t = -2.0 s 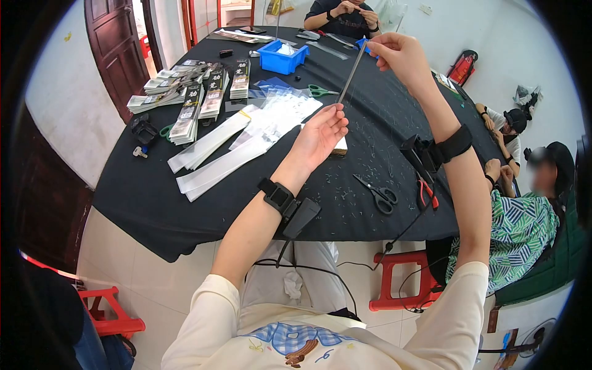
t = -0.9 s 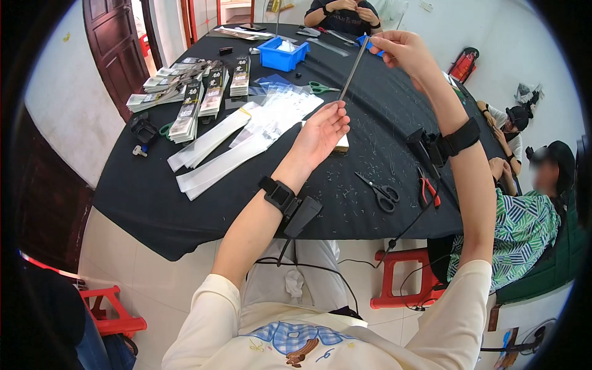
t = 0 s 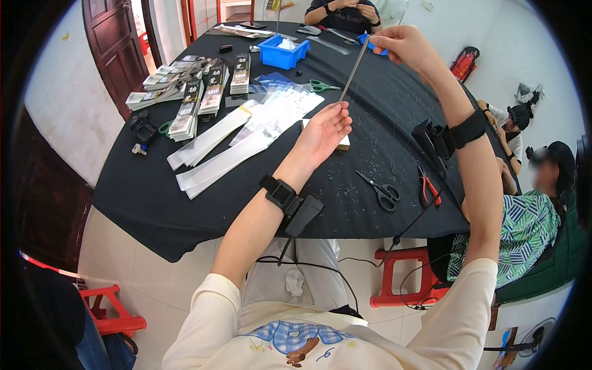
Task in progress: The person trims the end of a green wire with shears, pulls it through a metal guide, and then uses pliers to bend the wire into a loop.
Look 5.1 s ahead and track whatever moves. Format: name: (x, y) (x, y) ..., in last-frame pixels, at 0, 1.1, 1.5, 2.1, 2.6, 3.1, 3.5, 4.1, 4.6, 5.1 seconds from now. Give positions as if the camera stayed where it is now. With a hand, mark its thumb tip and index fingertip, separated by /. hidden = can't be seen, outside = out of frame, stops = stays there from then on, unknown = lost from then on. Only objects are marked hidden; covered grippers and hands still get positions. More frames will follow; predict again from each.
clear plastic sleeve: hidden hidden hidden hidden hidden hidden hidden (226, 161) (205, 164) (248, 73)
right hand: (372, 38)/(373, 43) (370, 40)/(374, 42) (368, 41)/(373, 43) (370, 49)/(372, 50) (370, 63)/(376, 61) (261, 149)/(262, 140) (254, 168)/(256, 167) (244, 165)/(245, 164) (248, 163)/(245, 159) (312, 94)/(297, 84)

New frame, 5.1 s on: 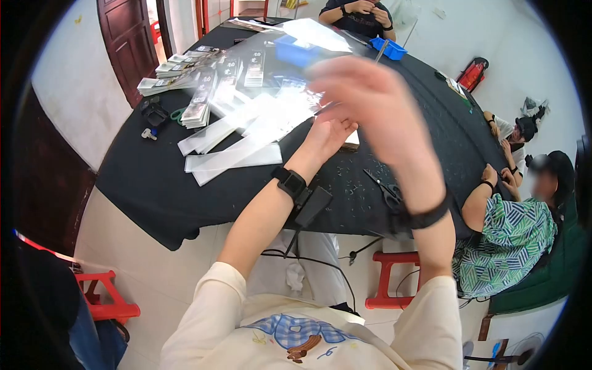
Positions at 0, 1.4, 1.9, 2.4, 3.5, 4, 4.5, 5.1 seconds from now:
clear plastic sleeve: (278, 60) (426, 74) (429, 25) (422, 22) (420, 22) (416, 23) (415, 25) (413, 28)
right hand: (335, 84)/(321, 75) (430, 58)/(425, 60) (399, 25)/(397, 30) (388, 28)/(389, 34) (394, 22)/(394, 26) (389, 25)/(390, 30) (390, 27)/(391, 34) (395, 27)/(394, 34)

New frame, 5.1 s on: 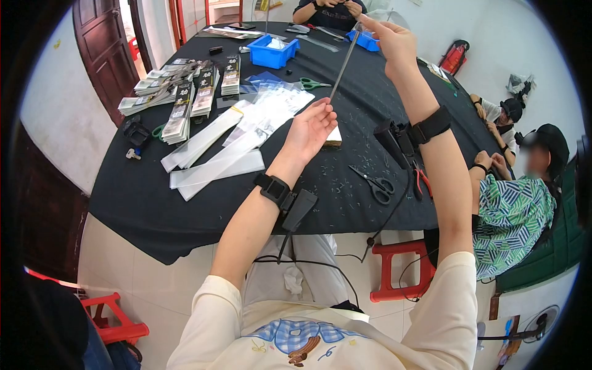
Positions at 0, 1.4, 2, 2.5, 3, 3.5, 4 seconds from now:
clear plastic sleeve: (383, 16) (372, 20) (362, 28) (350, 56) (344, 65) (342, 71) (341, 69)
right hand: (364, 17)/(365, 24) (357, 29)/(359, 35) (350, 46)/(352, 48) (339, 79)/(340, 80) (332, 106)/(334, 96) (361, 34)/(363, 29) (352, 30)/(354, 33)

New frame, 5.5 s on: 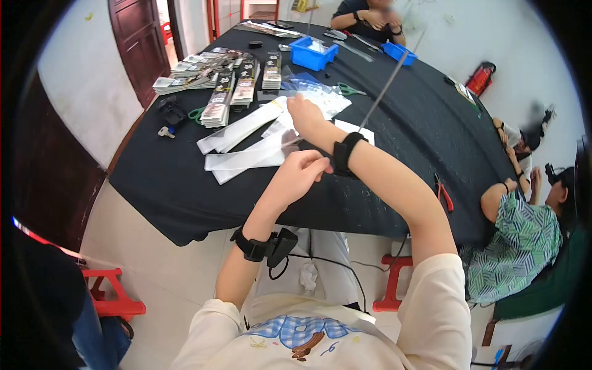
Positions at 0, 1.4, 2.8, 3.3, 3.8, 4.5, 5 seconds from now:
clear plastic sleeve: (294, 125) (347, 119) stops
thin green wire: hidden hidden (408, 174) (410, 170) (409, 168) (418, 163) (383, 183)
left hand: (328, 162)/(330, 174) (331, 182)/(329, 189) (329, 182)/(328, 190) (328, 182)/(328, 190) (328, 183)/(328, 190) (342, 179)/(342, 178) (366, 190)/(374, 179)
right hand: (294, 116)/(292, 106) (429, 188)/(431, 185) (412, 176)/(414, 174) (416, 174)/(416, 173) (412, 174)/(413, 175) (423, 166)/(421, 166) (396, 188)/(392, 186)

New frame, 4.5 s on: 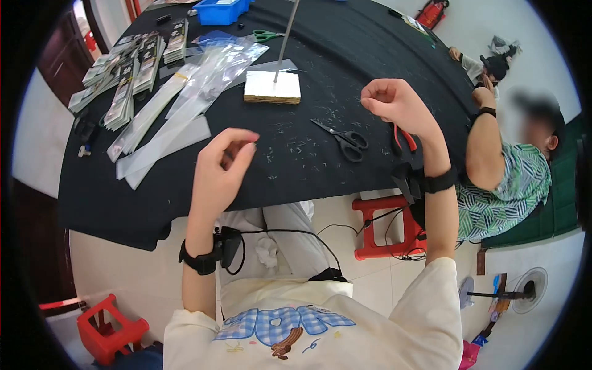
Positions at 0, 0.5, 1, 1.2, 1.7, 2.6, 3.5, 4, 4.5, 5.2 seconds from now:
thin green wire: (360, 100) (301, 141) (286, 144) (277, 136) (282, 133) (285, 168) (273, 169) (272, 172) (278, 192) (300, 178)
left hand: (251, 145)/(253, 143) (280, 157)/(289, 137) (254, 154)/(259, 163) (215, 157)/(228, 167) (223, 160)/(232, 164) (246, 231)/(270, 239) (209, 133)/(226, 108) (215, 136)/(229, 115) (265, 164)/(278, 163) (295, 182)/(297, 182)
right hand: (366, 103)/(364, 104) (321, 146)/(316, 143) (316, 142)/(313, 139) (326, 131)/(324, 125) (342, 122)/(342, 120) (325, 136)/(324, 132) (318, 182)/(314, 175) (324, 190)/(326, 180) (307, 188)/(307, 181) (311, 180)/(313, 176)

